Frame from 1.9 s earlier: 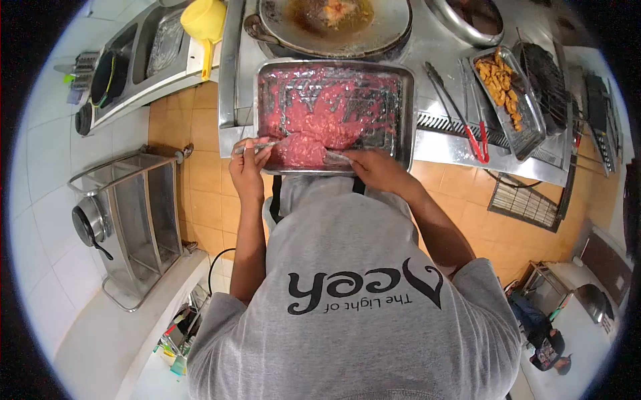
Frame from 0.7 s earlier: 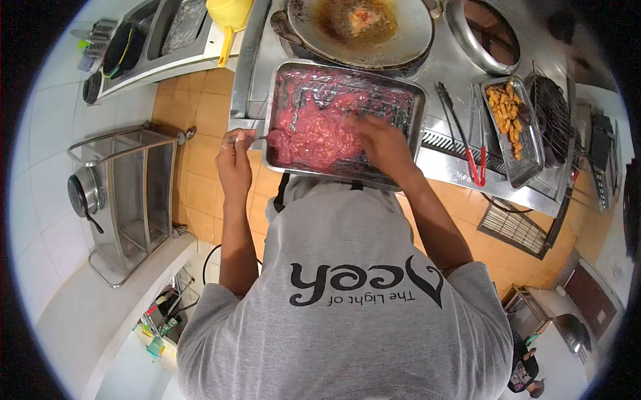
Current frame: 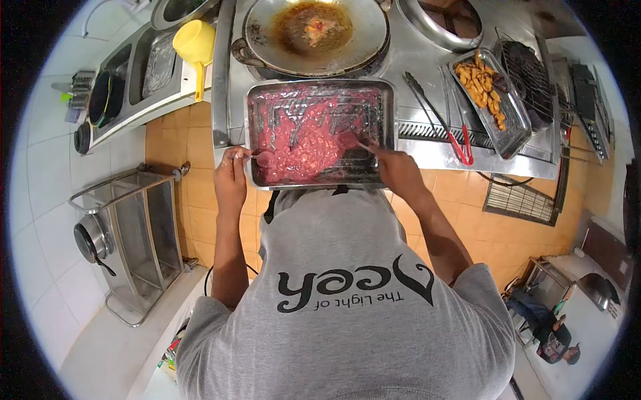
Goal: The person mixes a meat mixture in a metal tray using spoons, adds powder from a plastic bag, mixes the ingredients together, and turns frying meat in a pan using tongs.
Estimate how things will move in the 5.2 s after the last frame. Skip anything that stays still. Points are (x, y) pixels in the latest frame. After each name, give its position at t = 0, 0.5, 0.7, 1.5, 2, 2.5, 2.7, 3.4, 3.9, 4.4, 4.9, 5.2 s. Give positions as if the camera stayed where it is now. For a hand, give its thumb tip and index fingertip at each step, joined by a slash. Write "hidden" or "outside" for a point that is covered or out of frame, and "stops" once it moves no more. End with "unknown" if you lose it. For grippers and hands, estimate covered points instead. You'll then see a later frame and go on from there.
metal spoon: (251, 157) (261, 157) (259, 154) (251, 127) (249, 119) (253, 121) (246, 128) (264, 151) (265, 149) (264, 141) (240, 128) (264, 139)
metal spoon: (365, 147) (331, 148) (326, 153) (339, 144) (340, 146) (341, 145) (365, 130) (330, 150) (327, 145) (320, 138) (348, 132) (337, 147)
left hand: (239, 152)/(245, 151) (242, 154)/(248, 151) (239, 150)/(244, 147) (234, 128)/(241, 125) (231, 125)/(237, 120) (231, 128)/(242, 123) (230, 132)/(237, 129) (239, 149)/(248, 149) (239, 147)/(249, 147) (238, 139)/(247, 138) (212, 134)/(220, 130) (247, 138)/(254, 134)
right hand: (382, 159)/(372, 148) (350, 157)/(340, 148) (345, 169)/(326, 156) (362, 151)/(343, 140) (360, 151)/(342, 141) (363, 152)/(346, 143) (388, 148)/(374, 134) (349, 159)/(337, 149) (362, 164)/(342, 146) (353, 160)/(335, 143) (376, 149)/(361, 132) (367, 164)/(353, 149)

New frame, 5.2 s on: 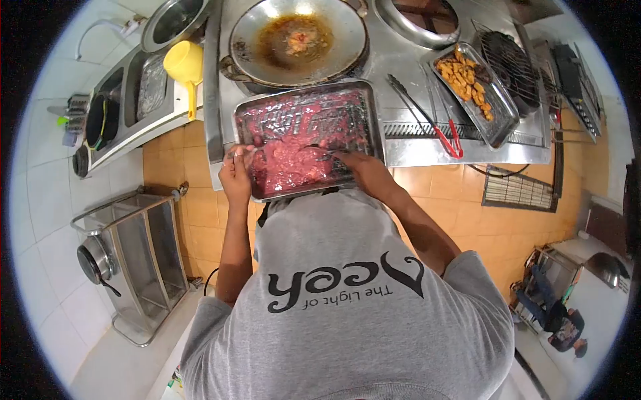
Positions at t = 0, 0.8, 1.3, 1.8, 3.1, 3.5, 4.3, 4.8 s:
metal spoon: (254, 150) (253, 164) (229, 158) (245, 153) (251, 149) (242, 153) (249, 159) (249, 165)
metal spoon: (325, 152) (314, 174) (288, 173) (296, 133) (311, 120) (318, 136) (351, 152) (349, 161)
left hand: (238, 150)/(245, 146) (236, 161)/(243, 160) (206, 162)/(212, 158) (222, 153)/(230, 152) (233, 150)/(239, 147) (223, 149)/(229, 148) (233, 161)/(236, 159) (235, 176)/(231, 171)
right hand: (356, 166)/(341, 153) (321, 172)/(317, 174) (297, 171)/(290, 174) (318, 144)/(297, 133) (336, 135)/(319, 124) (342, 145)/(320, 137) (367, 164)/(363, 148) (443, 146)/(449, 136)

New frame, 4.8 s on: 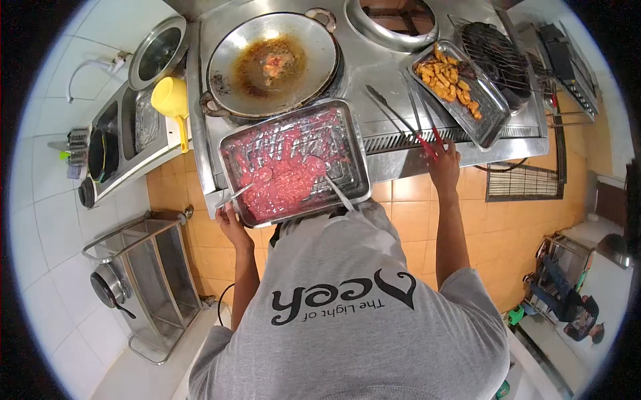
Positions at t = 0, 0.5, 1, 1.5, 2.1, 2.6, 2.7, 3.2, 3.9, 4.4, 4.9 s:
red-handled metal tongs: (411, 118) (419, 102) (319, 58) (300, 56) (289, 39) (281, 51) (290, 53) (322, 41) (296, 62) (330, 52) (408, 108)
fried meat patty: (274, 66) (274, 66) (274, 66) (256, 63) (236, 64) (240, 69) (251, 73) (260, 72) (269, 75) (271, 69) (271, 69)
left hand: (226, 206)/(224, 201) (233, 244)/(231, 242) (273, 268)/(276, 268) (273, 265)/(276, 266) (268, 267)/(272, 268) (261, 259)/(264, 259) (261, 257)/(263, 258) (263, 257)/(263, 258) (271, 258)/(271, 259) (274, 263)/(273, 264) (284, 257)/(283, 254)
right hand: (427, 155)/(433, 144) (451, 143)/(447, 142) (352, 61)/(351, 60) (331, 57)/(332, 59) (317, 42)/(317, 42) (300, 49)/(307, 47) (311, 51)/(318, 48) (359, 42)/(357, 39) (329, 62)/(323, 65) (378, 72)/(368, 68) (426, 150)/(427, 139)

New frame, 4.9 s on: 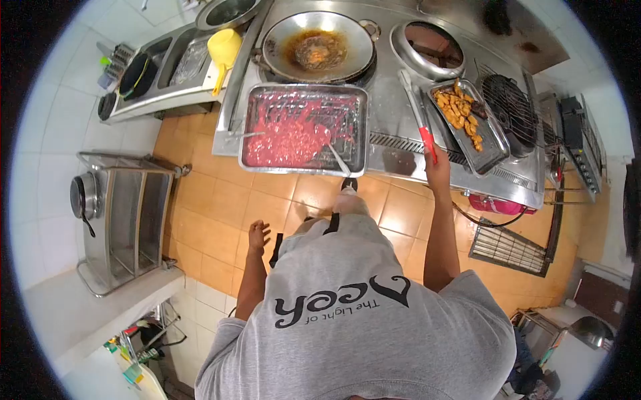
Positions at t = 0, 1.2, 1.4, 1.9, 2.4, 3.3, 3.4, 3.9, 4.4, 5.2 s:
red-handled metal tongs: (418, 115) (405, 142) (413, 131) (411, 112) (419, 114) (419, 112) (420, 105) (407, 74) (344, 66) (335, 70)
left hand: (261, 222)/(262, 221) (242, 232)/(249, 225) (237, 212)/(244, 202) (242, 176)/(243, 174) (248, 158)/(241, 162) (269, 124)/(255, 120) (262, 128)/(249, 125) (211, 166)/(204, 162) (206, 209)/(209, 209) (231, 197)/(235, 197)
right hand: (425, 150)/(428, 143) (412, 178)/(416, 168) (416, 167)/(419, 158) (429, 159)/(429, 150) (435, 150)/(434, 140) (433, 149)/(433, 140) (434, 144)/(434, 135) (412, 125)/(410, 105) (352, 114)/(349, 102) (349, 97)/(340, 100)

